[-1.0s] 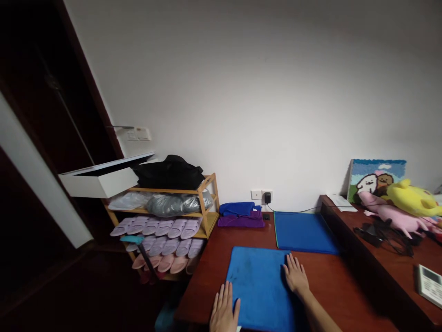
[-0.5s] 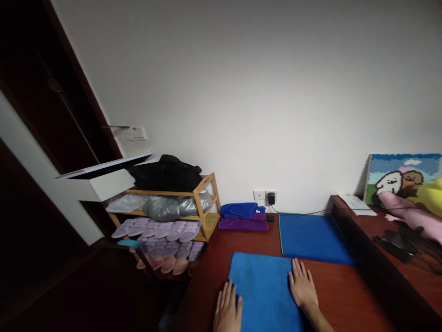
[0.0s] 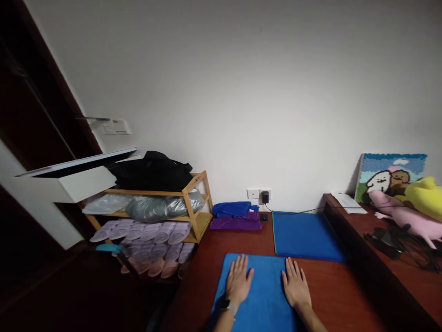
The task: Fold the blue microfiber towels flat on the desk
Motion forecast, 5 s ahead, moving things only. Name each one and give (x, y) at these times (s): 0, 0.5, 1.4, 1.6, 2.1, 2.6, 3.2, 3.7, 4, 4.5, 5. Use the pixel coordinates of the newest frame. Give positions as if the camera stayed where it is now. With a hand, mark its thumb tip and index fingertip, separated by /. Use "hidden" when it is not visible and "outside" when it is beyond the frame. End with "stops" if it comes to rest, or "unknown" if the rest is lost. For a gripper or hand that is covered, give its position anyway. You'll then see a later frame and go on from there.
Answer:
left hand: (254, 270)/(250, 255) (239, 270)/(234, 255) (238, 266)/(233, 252) (231, 265)/(226, 252) (275, 279)/(275, 261) (244, 270)/(239, 255) (238, 268)/(233, 254) (287, 302)/(285, 280) (244, 290)/(239, 271) (241, 289)/(234, 270) (289, 316)/(289, 291)
right hand: (283, 272)/(287, 259) (283, 272)/(288, 259) (282, 272)/(287, 259) (282, 272)/(287, 259) (283, 275)/(286, 261) (283, 273)/(288, 260) (286, 285)/(290, 270) (287, 296)/(286, 279) (286, 292)/(290, 276) (286, 309)/(290, 289) (288, 315)/(288, 294)

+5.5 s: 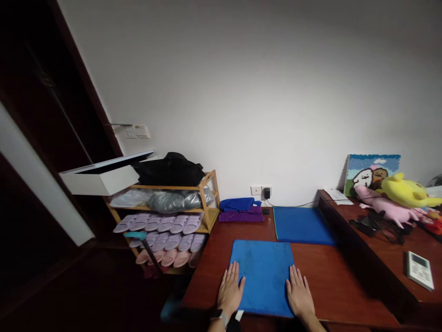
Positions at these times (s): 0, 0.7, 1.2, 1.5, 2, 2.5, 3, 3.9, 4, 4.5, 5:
left hand: (243, 276)/(238, 262) (264, 281)/(260, 264) (255, 289)/(250, 271) (243, 292)/(238, 274) (242, 293)/(238, 275) (283, 275)/(282, 259) (245, 267)/(239, 253) (249, 264)/(244, 249) (260, 262)/(256, 246) (261, 259)/(258, 246) (246, 259)/(242, 246)
right hand: (287, 280)/(291, 267) (289, 295)/(291, 280) (289, 294)/(290, 279) (289, 293)/(292, 279) (284, 275)/(289, 263) (285, 277)/(288, 264) (285, 275)/(289, 263) (284, 260)/(288, 250) stops

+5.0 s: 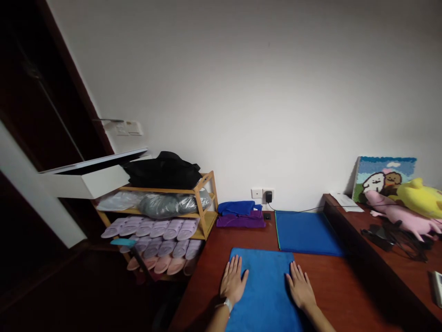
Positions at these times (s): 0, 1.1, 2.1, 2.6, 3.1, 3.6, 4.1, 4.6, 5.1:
left hand: (246, 271)/(242, 255) (282, 266)/(282, 251) (242, 259)/(236, 248) (262, 257)/(258, 245) (260, 259)/(256, 247) (246, 259)/(241, 247) (242, 255)/(236, 245) (280, 267)/(277, 253) (245, 263)/(237, 249)
right hand: (287, 273)/(291, 262) (285, 266)/(286, 253) stops

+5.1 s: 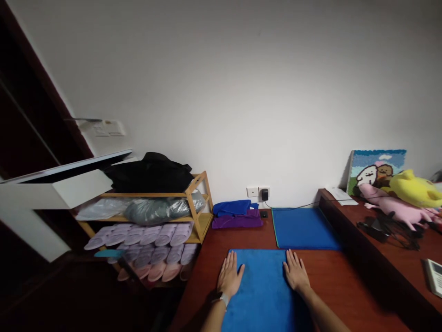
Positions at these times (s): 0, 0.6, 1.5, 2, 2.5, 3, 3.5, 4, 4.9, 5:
left hand: (243, 267)/(235, 254) (253, 266)/(246, 252) (239, 282)/(232, 267) (255, 292)/(254, 272) (261, 308)/(259, 287) (229, 308)/(226, 289) (295, 316)/(293, 291) (242, 302)/(236, 283) (277, 299)/(275, 277) (292, 300)/(291, 278)

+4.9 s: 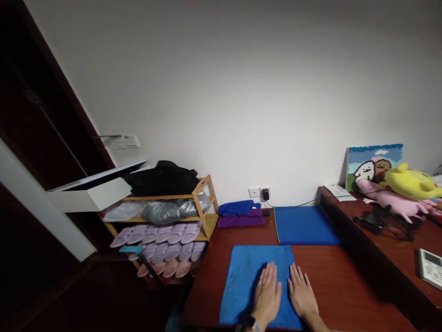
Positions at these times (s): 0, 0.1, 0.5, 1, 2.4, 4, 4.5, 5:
light blue microfiber towel: (260, 283) (260, 283) (260, 283) (260, 283) (260, 283) (260, 283) (263, 289) (268, 297)
left hand: (276, 285)/(274, 266) (289, 286)/(288, 267) (245, 275)/(241, 261) (242, 276)/(237, 261) (242, 262)/(235, 251) unknown
right hand: (289, 283)/(290, 268) (289, 285)/(288, 269) (288, 283)/(291, 268) (285, 264)/(288, 253) (284, 258)/(286, 247) unknown

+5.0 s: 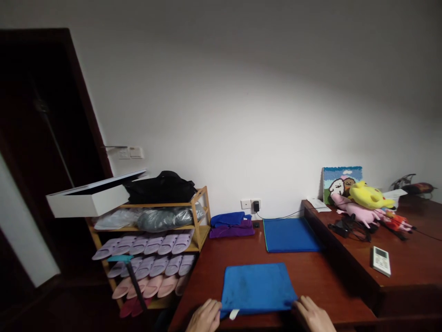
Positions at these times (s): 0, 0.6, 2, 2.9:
light blue microfiber towel: (258, 287) (298, 294) (289, 233) (291, 236)
left hand: (216, 309)/(224, 308) (248, 257)/(251, 256) (270, 245)/(274, 246) (219, 267)/(221, 261)
right hand: (302, 315)/(291, 305) (336, 258)/(328, 252) (318, 246)/(313, 245) (245, 235)/(241, 232)

